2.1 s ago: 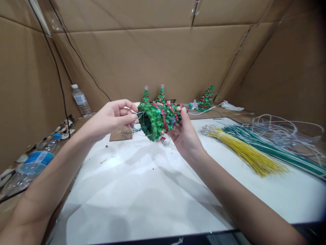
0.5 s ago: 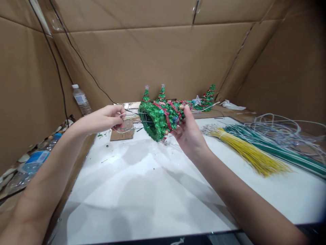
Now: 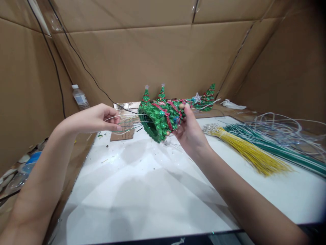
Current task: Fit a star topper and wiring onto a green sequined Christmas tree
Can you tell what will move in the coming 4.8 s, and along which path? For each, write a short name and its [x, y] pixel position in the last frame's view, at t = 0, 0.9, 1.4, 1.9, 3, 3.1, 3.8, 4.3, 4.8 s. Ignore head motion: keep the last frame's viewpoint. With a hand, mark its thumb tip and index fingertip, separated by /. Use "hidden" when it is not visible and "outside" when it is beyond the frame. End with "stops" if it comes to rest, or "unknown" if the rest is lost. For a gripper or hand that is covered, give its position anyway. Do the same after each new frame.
green decorated Christmas tree with star topper: [163, 118] [175, 124] [177, 120] [180, 118] [178, 120] [178, 120] [177, 121] [174, 123] [172, 124]
thin green and white wire strands: [126, 122] [142, 128] [149, 132] [148, 126] [148, 130] [148, 129] [155, 132] [157, 138] [158, 141]
left hand: [121, 132]/[111, 128] [143, 126]/[133, 139] [147, 138]/[138, 147] [144, 128]/[138, 141] [142, 128]/[126, 146] [141, 127]/[130, 140] [139, 129]/[152, 125] [154, 133]/[157, 136] [159, 140]/[160, 142]
right hand: [186, 102]/[175, 107] [192, 101]/[181, 107] [201, 98]/[186, 102] [204, 98]/[189, 102] [202, 98]/[187, 103] [202, 99]/[187, 103] [202, 99]/[184, 103] [200, 100]/[182, 105] [197, 103]/[181, 106]

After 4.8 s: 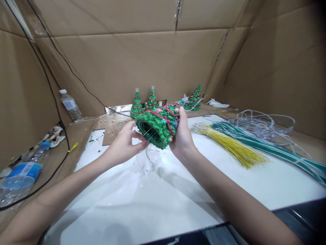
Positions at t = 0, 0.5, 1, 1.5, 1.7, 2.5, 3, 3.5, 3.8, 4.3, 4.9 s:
green decorated Christmas tree with star topper: [159, 125] [159, 124] [161, 123] [163, 123] [163, 122] [162, 122] [163, 121] [162, 123] [163, 122] stops
thin green and white wire strands: [147, 143] [142, 139] [140, 140] [144, 142] [143, 141] [144, 138] [141, 134] [137, 135] [136, 135] [137, 133] [140, 135]
left hand: [148, 142]/[149, 143] [141, 131]/[140, 136] [149, 139]/[144, 139] [143, 142]/[145, 146] [143, 140]/[144, 145] [141, 136]/[126, 142] [139, 130]/[125, 141] [137, 132]/[137, 138] [138, 132]/[136, 137] [136, 132]/[135, 137] [140, 135]/[132, 141]
right hand: [180, 105]/[167, 108] [180, 103]/[170, 110] [180, 103]/[169, 109] [183, 101]/[171, 107] [183, 101]/[172, 107] [182, 102]/[172, 109] [183, 100]/[172, 106] [182, 101]/[171, 107] [182, 101]/[173, 107] [184, 101]/[176, 106] [183, 101]/[172, 106]

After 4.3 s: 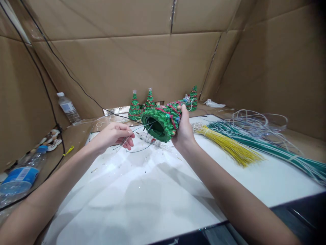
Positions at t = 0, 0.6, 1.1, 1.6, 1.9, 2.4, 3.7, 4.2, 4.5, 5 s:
green decorated Christmas tree with star topper: [163, 121] [162, 122] [161, 123] [161, 123] [162, 123] [159, 126] [156, 128] [156, 128] [157, 125] [158, 126]
thin green and white wire strands: [136, 134] [139, 137] [138, 138] [138, 138] [140, 140] [143, 145] [141, 148] [141, 149] [143, 145] [140, 142]
left hand: [135, 134]/[134, 139] [138, 136]/[131, 143] [137, 143]/[128, 145] [137, 144]/[128, 146] [140, 144]/[136, 149] [146, 145]/[143, 149] [129, 138]/[135, 138] [133, 136]/[137, 142] [142, 140]/[144, 141] [142, 133]/[141, 135]
right hand: [181, 102]/[173, 107] [180, 102]/[170, 107] [178, 102]/[170, 107] [180, 101]/[170, 106] [182, 101]/[168, 106] [177, 104]/[164, 109] [171, 108]/[160, 113] [171, 108]/[161, 114] [173, 106]/[161, 111] [175, 106]/[165, 111]

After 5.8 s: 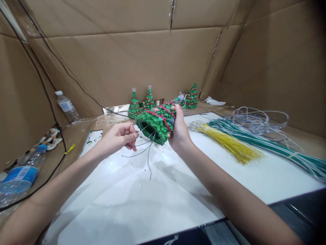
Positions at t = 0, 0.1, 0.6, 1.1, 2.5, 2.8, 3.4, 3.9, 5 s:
green decorated Christmas tree with star topper: [158, 122] [158, 123] [158, 123] [165, 118] [158, 123] [157, 124] [160, 122] [157, 125] [154, 127]
thin green and white wire strands: [142, 142] [142, 142] [142, 144] [143, 141] [148, 148] [144, 146] [138, 138] [143, 146] [137, 150]
left hand: [142, 137]/[134, 139] [142, 138]/[134, 139] [141, 141]/[134, 144] [136, 148]/[130, 150] [151, 151]/[147, 152] [145, 148]/[143, 150] [129, 139]/[124, 146] [146, 146]/[144, 146] [139, 154]/[134, 157]
right hand: [176, 101]/[166, 107] [176, 101]/[167, 108] [174, 102]/[165, 108] [186, 97]/[176, 103] [175, 103]/[166, 108] [175, 103]/[164, 109] [176, 101]/[168, 108] [173, 104]/[165, 111] [169, 106]/[160, 113]

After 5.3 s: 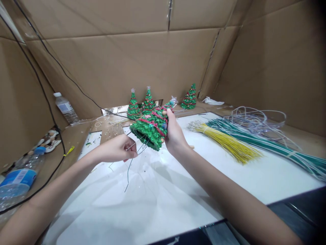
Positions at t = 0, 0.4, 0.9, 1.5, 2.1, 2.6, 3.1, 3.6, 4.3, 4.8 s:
green decorated Christmas tree with star topper: [153, 128] [152, 128] [149, 129] [137, 128] [142, 134] [137, 139] [140, 137] [135, 127] [134, 135] [135, 148]
thin green and white wire strands: [134, 152] [136, 157] [130, 154] [119, 168] [121, 173] [118, 181] [125, 175] [124, 164] [117, 168] [119, 186]
left hand: [137, 156]/[132, 159] [136, 156]/[138, 154] [144, 142]/[135, 150] [129, 147]/[113, 156] [132, 153]/[124, 160] [131, 154]/[128, 155] [136, 157]/[137, 157] [131, 146]/[127, 156] [122, 157]/[122, 152] [129, 165]/[133, 170]
right hand: [167, 106]/[158, 113] [167, 106]/[157, 114] [158, 107]/[152, 117] [144, 103]/[141, 116] [138, 116]/[137, 117] [134, 119]/[133, 120] [142, 118]/[141, 123] [136, 100]/[133, 111] [137, 113]/[135, 120] [137, 127]/[136, 130]

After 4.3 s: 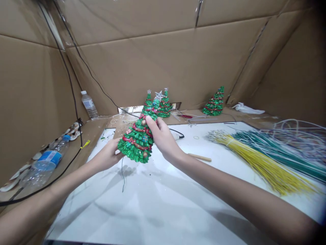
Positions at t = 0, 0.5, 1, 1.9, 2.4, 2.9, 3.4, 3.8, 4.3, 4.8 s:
green decorated Christmas tree with star topper: [141, 137] [141, 150] [142, 155] [137, 158] [134, 158] [134, 157] [136, 150] [133, 153] [133, 151] [135, 149]
thin green and white wire strands: [123, 165] [123, 183] [120, 185] [113, 183] [121, 163] [122, 166] [125, 167] [125, 171] stops
left hand: [129, 156]/[129, 151] [135, 164]/[139, 170] [132, 174]/[129, 179] [123, 175]/[118, 184] [123, 163]/[121, 170] [121, 165]/[119, 172] [123, 168]/[117, 177] [125, 173]/[118, 183] [122, 169]/[117, 177] [124, 170]/[118, 180]
right hand: [146, 115]/[145, 122] [146, 129]/[145, 132] [144, 140]/[144, 137] [132, 151]/[139, 147] [126, 152]/[133, 130] [136, 141]/[131, 142] [141, 131]/[139, 134] [130, 137]/[132, 137] [132, 132]/[134, 137] [138, 131]/[136, 133]

